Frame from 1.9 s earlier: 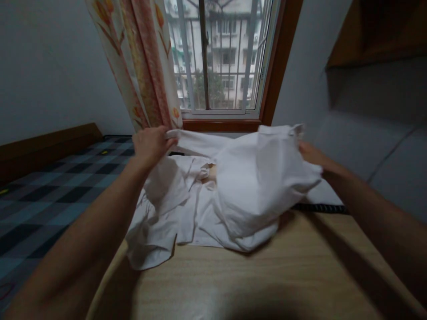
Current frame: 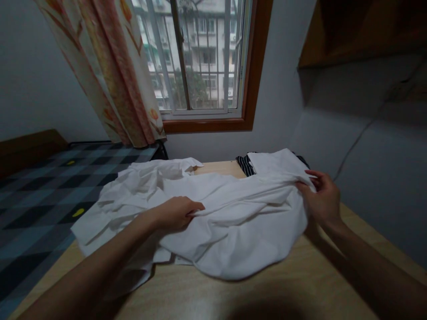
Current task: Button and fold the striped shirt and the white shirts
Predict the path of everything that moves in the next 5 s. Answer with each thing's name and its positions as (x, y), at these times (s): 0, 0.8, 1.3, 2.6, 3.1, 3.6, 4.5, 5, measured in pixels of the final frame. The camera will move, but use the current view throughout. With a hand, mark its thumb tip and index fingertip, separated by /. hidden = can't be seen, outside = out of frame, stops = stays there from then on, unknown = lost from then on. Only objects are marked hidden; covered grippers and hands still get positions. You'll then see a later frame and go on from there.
white long-sleeved button shirt: (237, 220) (230, 243) (244, 194) (250, 217) (250, 226) (253, 232) (251, 232) (248, 230)
left hand: (190, 220)/(200, 222) (212, 199)/(214, 194) (165, 136)/(167, 136) (152, 212)/(135, 229) unknown
right hand: (296, 181)/(303, 171) (298, 280)/(273, 248) (339, 79)/(343, 85) (258, 275)/(233, 263) (256, 312)/(238, 279) (275, 229)/(249, 232) (267, 265)/(257, 245) (353, 220)/(371, 213)

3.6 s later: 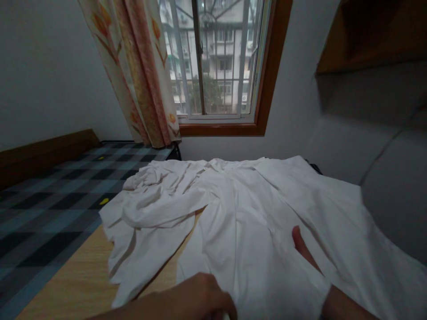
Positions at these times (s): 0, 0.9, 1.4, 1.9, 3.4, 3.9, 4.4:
white long-sleeved button shirt: (257, 233) (255, 233) (252, 233) (252, 234) (242, 230) (237, 223) (238, 216)
right hand: (279, 233)/(253, 233) (270, 267)/(261, 248) (369, 234)/(392, 230) (407, 244)/(403, 241) (271, 298)/(250, 279) (244, 170)/(247, 168) (232, 178)/(231, 168)

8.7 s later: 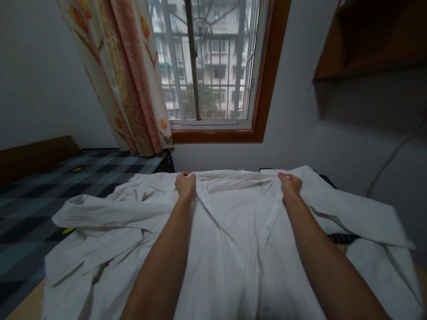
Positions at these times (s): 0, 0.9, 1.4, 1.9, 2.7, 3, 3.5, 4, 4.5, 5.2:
white long-sleeved button shirt: (246, 242) (241, 244) (242, 252) (239, 250) (243, 242) stops
left hand: (195, 176)/(193, 174) (232, 200)/(232, 193) (236, 219)/(231, 204) (229, 206)/(228, 202) (229, 193)/(231, 193) (231, 190)/(228, 190) (229, 185)/(227, 183) (230, 182)/(229, 183) (233, 186)/(234, 186) (234, 188)/(235, 189)

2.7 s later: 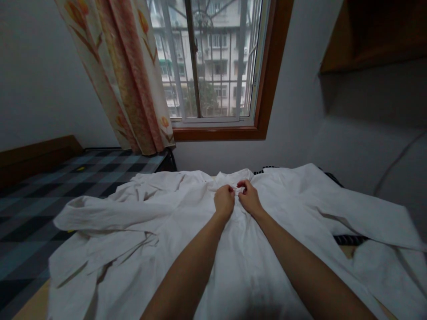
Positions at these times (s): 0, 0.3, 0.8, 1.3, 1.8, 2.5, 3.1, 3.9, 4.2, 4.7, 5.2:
left hand: (232, 192)/(233, 192) (233, 189)/(230, 189) (231, 183)/(230, 182) (232, 181)/(231, 181) (235, 185)/(236, 185) (236, 186)/(237, 188) (237, 187)/(239, 190) (237, 186)/(239, 188) (236, 186)/(239, 187) (235, 183)/(237, 184) (224, 187)/(213, 178)
right hand: (241, 194)/(238, 185) (243, 189)/(248, 184) (243, 187)/(242, 186) (242, 184)/(241, 184) (240, 185)/(239, 185) (240, 187)/(238, 187) (241, 187)/(239, 188) (240, 187)/(240, 188) (240, 187)/(240, 188) (241, 185)/(241, 186) (243, 195)/(251, 188)

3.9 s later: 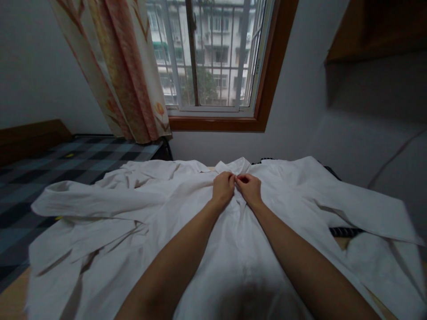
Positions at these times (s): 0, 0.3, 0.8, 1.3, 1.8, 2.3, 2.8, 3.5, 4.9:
white long-sleeved button shirt: (243, 233) (242, 233) (242, 232) (240, 231) (237, 230) (237, 228) (238, 242) stops
left hand: (233, 176)/(234, 179) (232, 177)/(235, 178) (231, 173)/(233, 174) (219, 178)/(209, 169) (215, 175)/(208, 163) (223, 178)/(215, 170) (221, 183)/(223, 180) (226, 190)/(226, 192) (231, 194)/(232, 197)
right hand: (236, 177)/(236, 179) (236, 178)/(236, 179) (237, 176)/(237, 177) (239, 187)/(247, 179) (237, 175)/(239, 166) (234, 175)/(242, 170) (240, 213)/(241, 203) (237, 192)/(237, 192) (233, 193)/(234, 194)

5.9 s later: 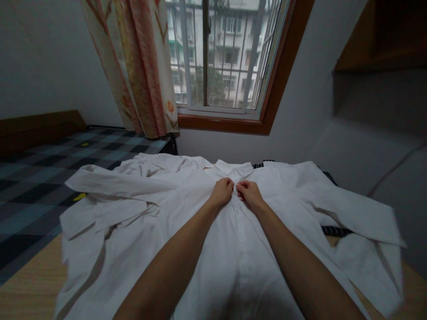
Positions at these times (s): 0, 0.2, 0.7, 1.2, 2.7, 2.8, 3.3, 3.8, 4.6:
white long-sleeved button shirt: (239, 231) (239, 231) (240, 232) (240, 231) (244, 249) (245, 247) (243, 243) stops
left hand: (231, 184)/(234, 189) (232, 186)/(234, 188) (231, 185)/(234, 183) (229, 185)/(230, 184) (230, 228)/(232, 224) (235, 221)/(234, 217) (237, 215)/(234, 217) (237, 216)/(238, 222) (236, 217)/(238, 222)
right hand: (236, 186)/(237, 188) (236, 186)/(236, 188) (237, 186)/(236, 187) (243, 185)/(241, 184) (249, 217)/(247, 220) (249, 217)/(248, 220) (242, 216)/(241, 216) stops

